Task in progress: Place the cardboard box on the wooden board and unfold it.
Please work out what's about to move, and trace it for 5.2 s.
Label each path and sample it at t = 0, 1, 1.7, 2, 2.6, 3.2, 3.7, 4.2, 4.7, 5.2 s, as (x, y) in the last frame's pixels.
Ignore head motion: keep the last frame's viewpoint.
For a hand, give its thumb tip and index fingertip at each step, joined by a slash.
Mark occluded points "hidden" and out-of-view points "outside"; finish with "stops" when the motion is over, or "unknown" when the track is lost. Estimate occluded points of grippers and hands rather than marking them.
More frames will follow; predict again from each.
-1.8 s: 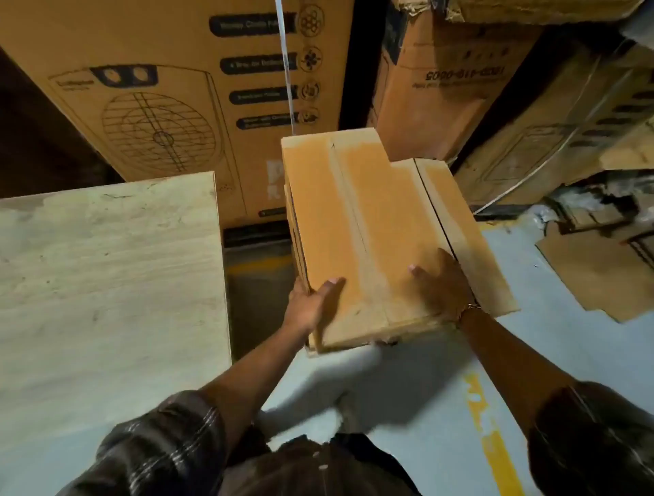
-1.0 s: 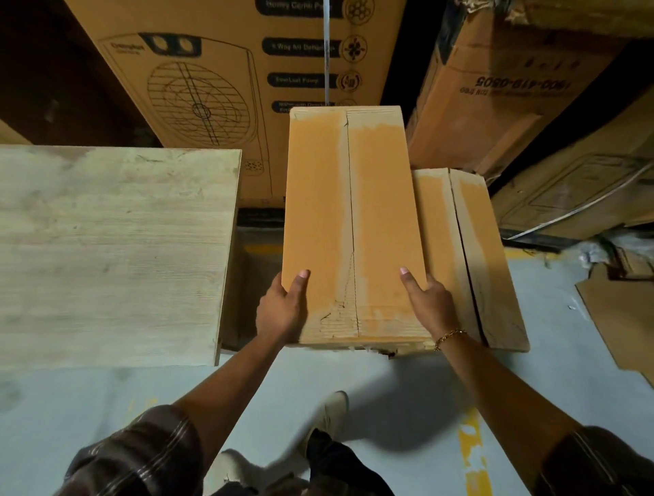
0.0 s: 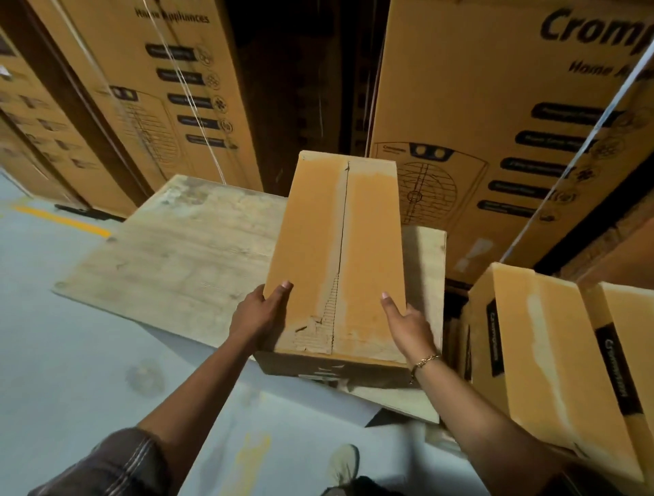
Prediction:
brown Crompton cardboard box: (337, 264) (295, 243) (269, 249) (285, 247) (293, 252) (288, 245) (297, 259) (296, 263) (297, 257) (298, 248)
left hand: (287, 278)/(279, 290) (296, 285)/(291, 257) (215, 271)/(207, 278) (243, 277)/(227, 286) (256, 279)/(258, 258) (250, 244)/(244, 273) (256, 355)/(248, 337) (267, 264)/(260, 245) (258, 240)/(248, 204) (261, 246)/(251, 204)
right hand: (383, 290)/(404, 302) (300, 284)/(321, 259) (283, 288)/(316, 260) (357, 248)/(374, 218) (361, 281)/(364, 294) (358, 266)/(364, 260) (338, 296)/(347, 282) (326, 247)/(334, 233) (318, 202)/(316, 202) (322, 163)/(330, 145)

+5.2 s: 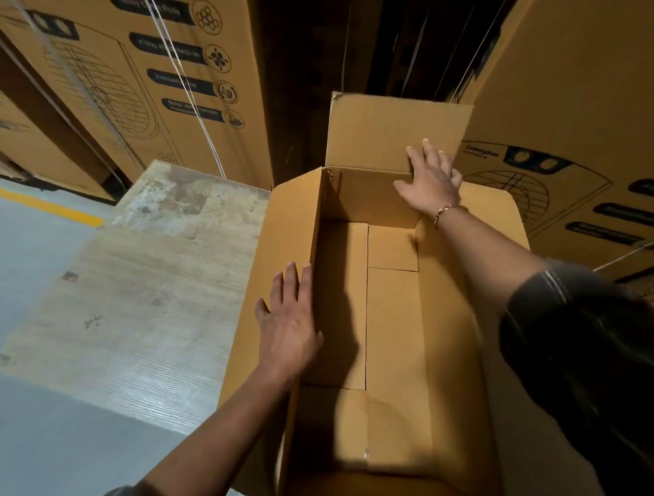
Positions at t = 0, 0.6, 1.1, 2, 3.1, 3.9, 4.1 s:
brown Crompton cardboard box: (373, 327) (371, 321) (390, 348) (204, 366) (180, 340) (131, 347) (115, 345)
left hand: (317, 324)/(300, 261) (314, 321)/(300, 259) (324, 315)/(302, 268) (173, 418)/(150, 328) (93, 383)/(76, 325) (130, 420)/(139, 398) (144, 409)/(129, 385)
right hand: (398, 182)/(409, 151) (404, 201)/(419, 167) (577, 384)/(555, 376) (214, 318)/(215, 304) (261, 399)/(268, 354) (184, 372)/(219, 329) (151, 368)/(194, 332)

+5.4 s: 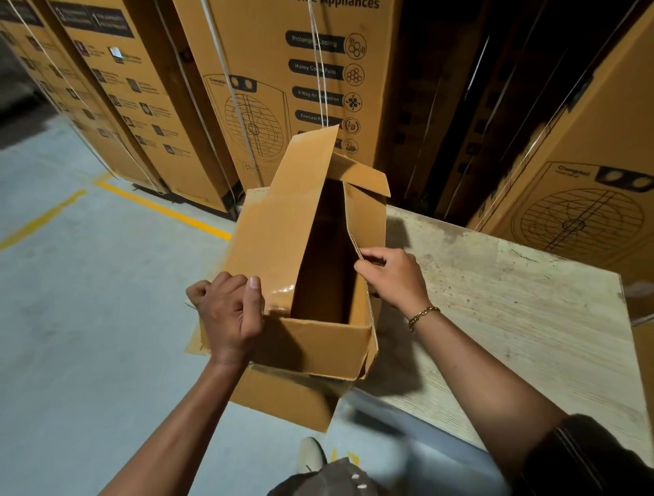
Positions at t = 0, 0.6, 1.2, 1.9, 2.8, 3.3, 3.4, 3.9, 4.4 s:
brown Crompton cardboard box: (301, 271) (304, 290) (356, 274) (409, 270) (434, 260) (425, 268) (423, 269) (431, 258) (431, 227)
left hand: (244, 276)/(257, 308) (257, 344)/(196, 333) (288, 282)/(283, 316) (467, 306)/(441, 281) (400, 320)/(397, 282) (349, 301)/(325, 286) (351, 293)/(326, 288) (345, 272)/(337, 288) (314, 285)/(314, 310)
right hand: (355, 262)/(356, 250) (350, 272)/(355, 253) (477, 304)/(467, 295) (514, 360)/(514, 347) (512, 351)/(514, 359) (494, 342)/(507, 355) (492, 345)/(502, 357) (506, 334)/(513, 346) (531, 326)/(550, 336)

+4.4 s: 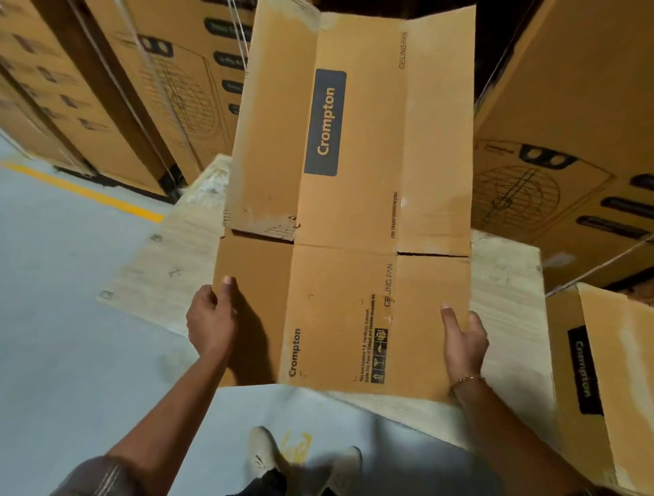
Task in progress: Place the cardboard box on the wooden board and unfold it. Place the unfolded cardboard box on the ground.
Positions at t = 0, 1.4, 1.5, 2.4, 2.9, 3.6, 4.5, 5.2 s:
brown Crompton cardboard box: (347, 210) outside outside outside (26, 233) (97, 270) (26, 240) (26, 240)
left hand: (221, 279)/(225, 306) outside outside outside (23, 266)/(15, 278) (93, 285)/(91, 292) (70, 260)/(76, 244) outside/(6, 157)
right hand: (445, 305)/(464, 312) (94, 243)/(109, 257) (83, 237)/(100, 251) (72, 256)/(73, 271) (125, 289)/(133, 299) (164, 314)/(166, 318) (104, 276)/(127, 265) (14, 205)/(60, 198)

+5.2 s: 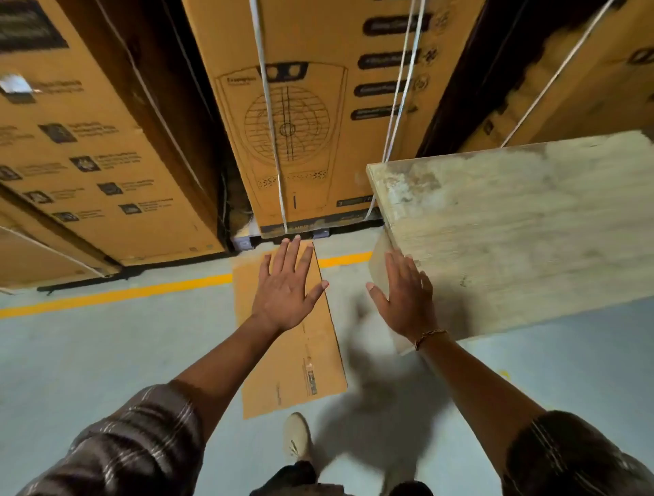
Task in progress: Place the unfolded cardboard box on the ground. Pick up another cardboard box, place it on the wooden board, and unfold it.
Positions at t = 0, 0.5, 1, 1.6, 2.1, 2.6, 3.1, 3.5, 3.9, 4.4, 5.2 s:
left hand: (324, 278)/(307, 244) (640, 281)/(618, 232) outside outside outside outside outside outside outside outside outside
right hand: (371, 284)/(389, 257) outside outside outside outside outside outside outside outside outside outside

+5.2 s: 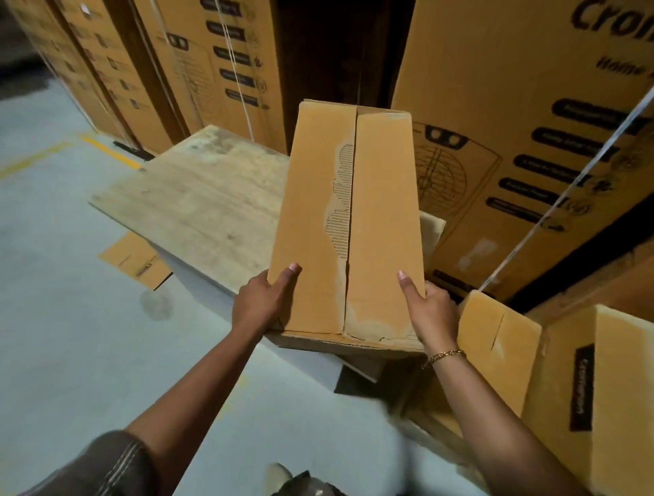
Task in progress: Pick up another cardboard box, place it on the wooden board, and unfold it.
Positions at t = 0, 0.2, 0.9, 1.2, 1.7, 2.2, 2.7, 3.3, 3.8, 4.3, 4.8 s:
brown Crompton cardboard box with torn tape strip: (347, 225) (309, 216) (270, 207) (271, 203) (277, 202) (265, 198) (254, 196) (276, 206) (276, 208) (274, 207) (270, 216)
left hand: (294, 259)/(281, 278) (239, 239)/(227, 257) (202, 185)/(190, 210) (192, 184)/(183, 193) (226, 192)/(226, 175) (199, 162)/(208, 148) (144, 145)/(156, 145) (183, 187)/(186, 184) (181, 184)/(186, 183) (173, 174)/(183, 182) (178, 192)/(180, 187)
right hand: (406, 269)/(409, 295) (349, 248)/(356, 271) (276, 201)/(287, 221) (257, 203)/(280, 218) (238, 202)/(264, 187) (201, 214)/(255, 194) (209, 191)/(246, 180) (300, 227)/(322, 208) (278, 227)/(286, 222) (221, 205)/(241, 223) (195, 257)/(222, 244)

